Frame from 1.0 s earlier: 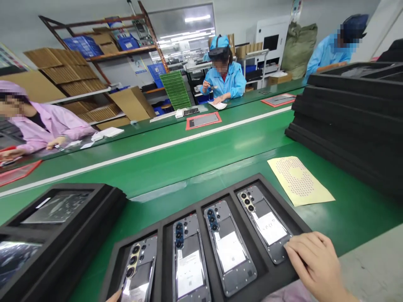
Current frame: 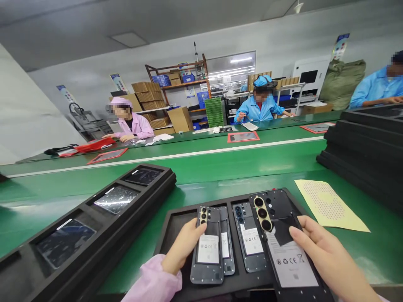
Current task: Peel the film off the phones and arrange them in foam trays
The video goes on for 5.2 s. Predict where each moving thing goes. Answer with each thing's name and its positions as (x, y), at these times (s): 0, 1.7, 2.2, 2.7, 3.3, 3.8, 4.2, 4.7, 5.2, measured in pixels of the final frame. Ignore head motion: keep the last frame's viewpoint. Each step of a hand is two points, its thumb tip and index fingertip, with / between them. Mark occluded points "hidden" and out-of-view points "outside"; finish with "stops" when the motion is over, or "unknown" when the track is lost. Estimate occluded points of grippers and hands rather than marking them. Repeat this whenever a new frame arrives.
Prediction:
phone with gold camera rings: (208, 246) (225, 240) (227, 219) (231, 223) (266, 228) (274, 263) (275, 273) (255, 216) (259, 237)
phone with blue camera rings: (226, 242) (226, 242) (226, 242) (233, 218) (272, 236) (280, 270) (281, 280) (259, 224) (254, 235)
phone with blue camera rings: (249, 236) (249, 236) (247, 233) (245, 229) (264, 221) (271, 251) (271, 261) (254, 209) (264, 235)
phone with gold camera rings: (287, 250) (260, 229) (258, 222) (256, 215) (263, 213) (269, 237) (268, 243) (254, 201) (268, 232)
left hand: (208, 223)/(208, 225) (213, 226)/(210, 228) (220, 230)/(207, 212) (227, 212)/(218, 196) (270, 248)/(242, 199) outside/(254, 228) outside/(253, 230) (256, 216)/(247, 203) (243, 193)/(244, 193)
right hand: (286, 224)/(288, 234) (255, 207)/(260, 215) unknown

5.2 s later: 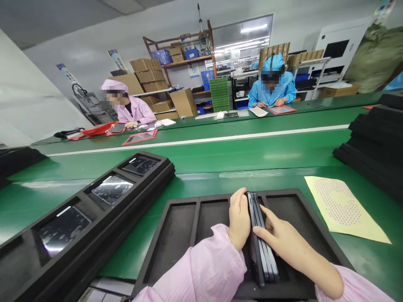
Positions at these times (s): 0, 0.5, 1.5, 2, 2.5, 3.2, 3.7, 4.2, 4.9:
phone with gold camera rings: (259, 237) (251, 236) (246, 237) (248, 240) (249, 238) (250, 240) (255, 236) (256, 237) (244, 231)
phone with blue camera rings: (253, 239) (241, 219) (231, 220) (226, 225) (225, 225) (225, 226) (239, 219) (235, 222) (236, 217)
phone with blue camera rings: (264, 237) (256, 233) (256, 233) (260, 238) (259, 237) (254, 234) (261, 232) (259, 232) (248, 229)
phone with gold camera rings: (269, 236) (262, 233) (264, 234) (269, 240) (269, 239) (265, 236) (269, 235) (269, 234) (252, 228)
left hand: (245, 192)/(246, 190) (246, 191)/(247, 187) (243, 196)/(243, 193) (242, 195)/(245, 195) (243, 194)/(245, 195) (244, 193)/(246, 195) (250, 195)/(255, 191) (249, 194)/(255, 193) (243, 194)/(245, 193)
right hand: (254, 225)/(254, 207) (256, 227)/(256, 212) (253, 212)/(249, 209) (248, 200)/(250, 207) (251, 199)/(252, 205) (251, 188)/(252, 195) (266, 176)/(267, 175) (276, 198)/(267, 196) (250, 251)/(245, 247)

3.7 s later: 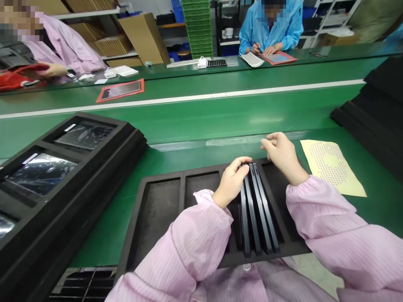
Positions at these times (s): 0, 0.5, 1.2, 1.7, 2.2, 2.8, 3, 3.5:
phone with gold camera rings: (252, 210) (253, 211) (241, 208) stops
phone with blue camera rings: (244, 211) (245, 213) (237, 210) stops
phone with blue camera rings: (261, 209) (261, 209) (246, 206) (245, 204) stops
phone with gold camera rings: (268, 208) (268, 208) (251, 204) (250, 202) stops
left hand: (247, 166)/(253, 161) (246, 166)/(253, 163) (238, 166)/(241, 165) stops
right hand: (263, 143)/(265, 142) (279, 169)/(267, 167) (249, 229)/(242, 225) (262, 241)/(241, 237) (263, 247)/(243, 242) (266, 245)/(243, 239) (261, 250)/(241, 239) (260, 247)/(241, 237)

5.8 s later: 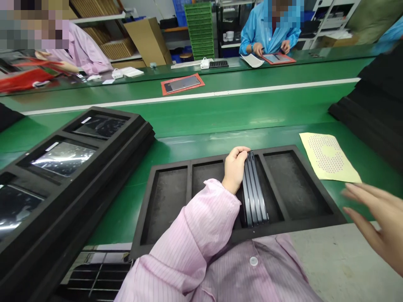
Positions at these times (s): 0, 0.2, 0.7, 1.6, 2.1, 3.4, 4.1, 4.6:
phone with gold camera rings: (252, 190) (257, 192) (276, 200) (302, 241) (305, 252) (306, 256) (296, 246) (300, 249)
phone with blue camera rings: (247, 192) (252, 193) (278, 207) (306, 254) (310, 267) (312, 274) (301, 261) (304, 265)
phone with blue camera rings: (256, 190) (262, 190) (275, 193) (298, 230) (300, 240) (300, 243) (291, 233) (296, 235)
phone with gold camera rings: (261, 189) (267, 189) (272, 184) (289, 212) (291, 221) (290, 221) (285, 213) (291, 214)
left hand: (245, 153)/(250, 151) (250, 152)/(254, 151) (239, 139)/(258, 149) (289, 239)/(282, 212) (287, 246)/(284, 219) (285, 249)/(285, 223) (292, 249)/(286, 218) (296, 252)/(297, 221)
right hand: (349, 212)/(343, 188) (299, 197)/(276, 188) (282, 199)/(276, 188) (326, 291)/(303, 222) outside/(308, 233) (340, 301)/(341, 238) (392, 210)/outside outside/(398, 199)

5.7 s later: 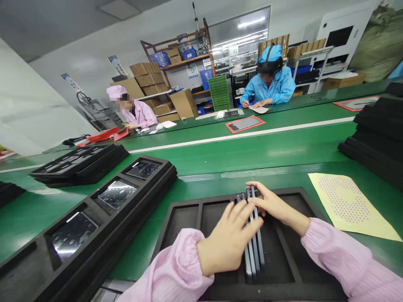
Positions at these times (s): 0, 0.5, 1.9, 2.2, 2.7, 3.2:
left hand: (243, 241)/(262, 219) (240, 205)/(242, 192) (243, 208)/(240, 196) (243, 212)/(242, 194) (244, 213)/(242, 193) (248, 222)/(242, 190)
right hand: (249, 200)/(245, 187) (246, 200)/(242, 194) (245, 206)/(243, 195) (245, 210)/(242, 196) (245, 211)/(242, 195) (244, 215)/(242, 193)

